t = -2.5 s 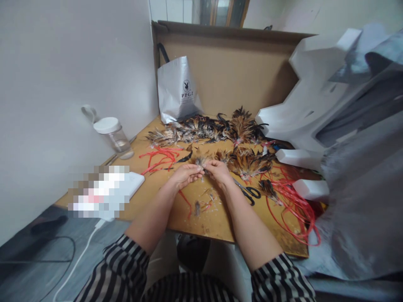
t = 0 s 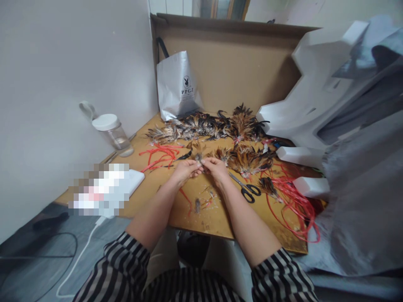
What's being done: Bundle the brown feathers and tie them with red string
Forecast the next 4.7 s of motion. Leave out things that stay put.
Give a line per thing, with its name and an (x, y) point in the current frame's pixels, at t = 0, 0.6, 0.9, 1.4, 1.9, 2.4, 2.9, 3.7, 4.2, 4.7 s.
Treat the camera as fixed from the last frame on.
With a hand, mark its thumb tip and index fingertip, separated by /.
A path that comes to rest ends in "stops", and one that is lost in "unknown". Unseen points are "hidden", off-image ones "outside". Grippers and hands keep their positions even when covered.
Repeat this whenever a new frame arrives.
small bunch of brown feathers: (198, 154) (199, 154) (188, 150) (188, 150) (194, 153) (197, 154) (197, 154) (199, 155) (192, 152) (192, 152)
left hand: (202, 165)/(202, 167) (202, 166)/(202, 167) (194, 158)/(194, 158) (193, 158)/(194, 158) (197, 162)/(198, 161) (201, 165)/(202, 164) (202, 166)/(203, 166) (202, 165)/(203, 166) (196, 160)/(197, 161) (195, 160)/(196, 160)
right hand: (202, 160)/(203, 162) (203, 161)/(202, 161) (219, 155)/(218, 156) (218, 166)/(217, 166) (208, 162)/(209, 163) (202, 161)/(203, 162) (202, 161)/(202, 162) (203, 161)/(204, 162) (212, 163)/(211, 165) (206, 164)/(205, 166)

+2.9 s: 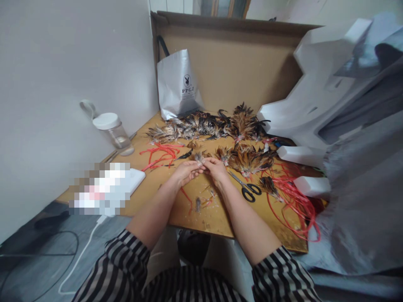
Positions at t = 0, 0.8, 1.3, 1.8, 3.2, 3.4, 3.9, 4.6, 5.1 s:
small bunch of brown feathers: (198, 154) (200, 154) (193, 151) (193, 151) (194, 150) (193, 150) (198, 151) (192, 150) (186, 149)
left hand: (202, 165)/(204, 165) (203, 164)/(203, 165) (197, 159)/(197, 160) (196, 159)/(197, 159) (196, 160)/(198, 158) (196, 159)/(197, 157) (202, 163)/(202, 165) (196, 157)/(195, 158) (190, 156)/(190, 155)
right hand: (202, 160)/(203, 161) (204, 160)/(204, 161) (213, 162)/(212, 164) (207, 163)/(206, 165) (201, 159)/(199, 164) (203, 158)/(199, 162) (202, 158)/(203, 161) (206, 159)/(206, 160) (200, 165)/(199, 159)

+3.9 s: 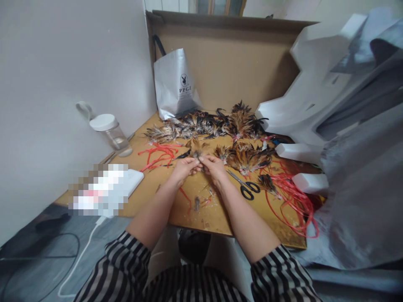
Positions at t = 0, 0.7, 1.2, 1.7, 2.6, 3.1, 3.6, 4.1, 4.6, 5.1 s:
small bunch of brown feathers: (196, 150) (190, 149) (184, 148) (185, 150) (190, 151) (191, 151) (192, 151) (190, 150) (192, 151) (199, 152)
left hand: (200, 162)/(201, 164) (194, 157)/(194, 157) (189, 155)/(188, 154) (191, 157)/(191, 155) (195, 158)/(195, 159) (194, 158)/(194, 158) (195, 159)/(195, 159) (193, 158)/(193, 157) (195, 159)/(196, 159) (202, 163)/(203, 165)
right hand: (201, 157)/(202, 161) (205, 159)/(204, 159) (198, 164)/(198, 159) (204, 153)/(204, 152) (196, 158)/(197, 159) (194, 160)/(194, 159) (195, 160)/(196, 162) (194, 163)/(194, 164) (198, 162)/(197, 161) (199, 159)/(199, 161)

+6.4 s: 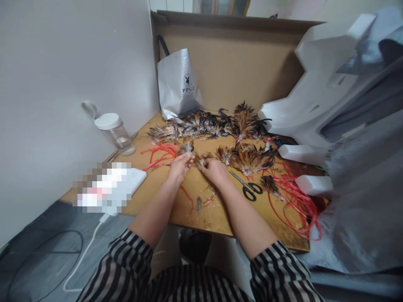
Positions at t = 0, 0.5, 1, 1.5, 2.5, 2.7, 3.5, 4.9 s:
small bunch of brown feathers: (187, 148) (187, 147) (186, 147) (189, 149) (192, 151) (193, 150) (194, 150) (201, 154)
left hand: (192, 156)/(192, 155) (192, 156)/(192, 156) (192, 156)/(192, 155) (195, 157)/(196, 158) (197, 158)/(197, 158) (198, 159)/(199, 158) (197, 159)/(199, 159) (203, 165)/(204, 164)
right hand: (203, 167)/(204, 167) (211, 163)/(212, 170) (209, 162)/(208, 164) (214, 164)/(213, 167) (214, 153)/(214, 154) (211, 154)/(211, 156) (209, 183)/(211, 179) (205, 156)/(205, 158)

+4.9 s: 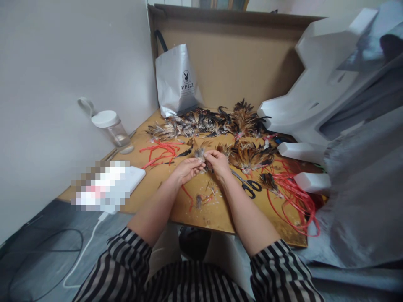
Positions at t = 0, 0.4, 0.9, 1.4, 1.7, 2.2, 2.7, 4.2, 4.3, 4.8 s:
small bunch of brown feathers: (200, 152) (192, 148) (193, 149) (199, 152) (200, 154) (200, 153) (202, 151) (192, 146) (192, 146) (199, 150)
left hand: (203, 163)/(204, 162) (198, 156)/(199, 158) (197, 157)/(198, 158) (202, 162)/(204, 161) (203, 163)/(204, 162) (203, 162)/(202, 164) (204, 160)/(204, 164) (198, 157)/(199, 158) (198, 157)/(198, 158) (200, 161)/(202, 159)
right hand: (204, 154)/(205, 156) (211, 156)/(211, 157) (211, 166)/(212, 168) (207, 156)/(208, 157) (207, 155)/(208, 156) (205, 154)/(206, 157) (203, 155)/(205, 158) (207, 157)/(210, 160) (207, 157)/(210, 160) (206, 155)/(206, 157)

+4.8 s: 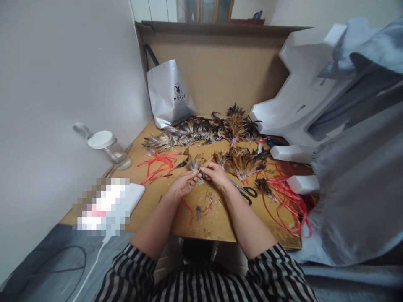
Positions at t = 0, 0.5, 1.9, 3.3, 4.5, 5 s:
small bunch of brown feathers: (195, 164) (196, 164) (183, 159) (190, 163) (196, 163) (196, 163)
left hand: (197, 173)/(199, 172) (198, 174)/(198, 174) (191, 168)/(191, 169) (195, 174)/(196, 174) (197, 175)/(199, 175) (199, 174)/(199, 176)

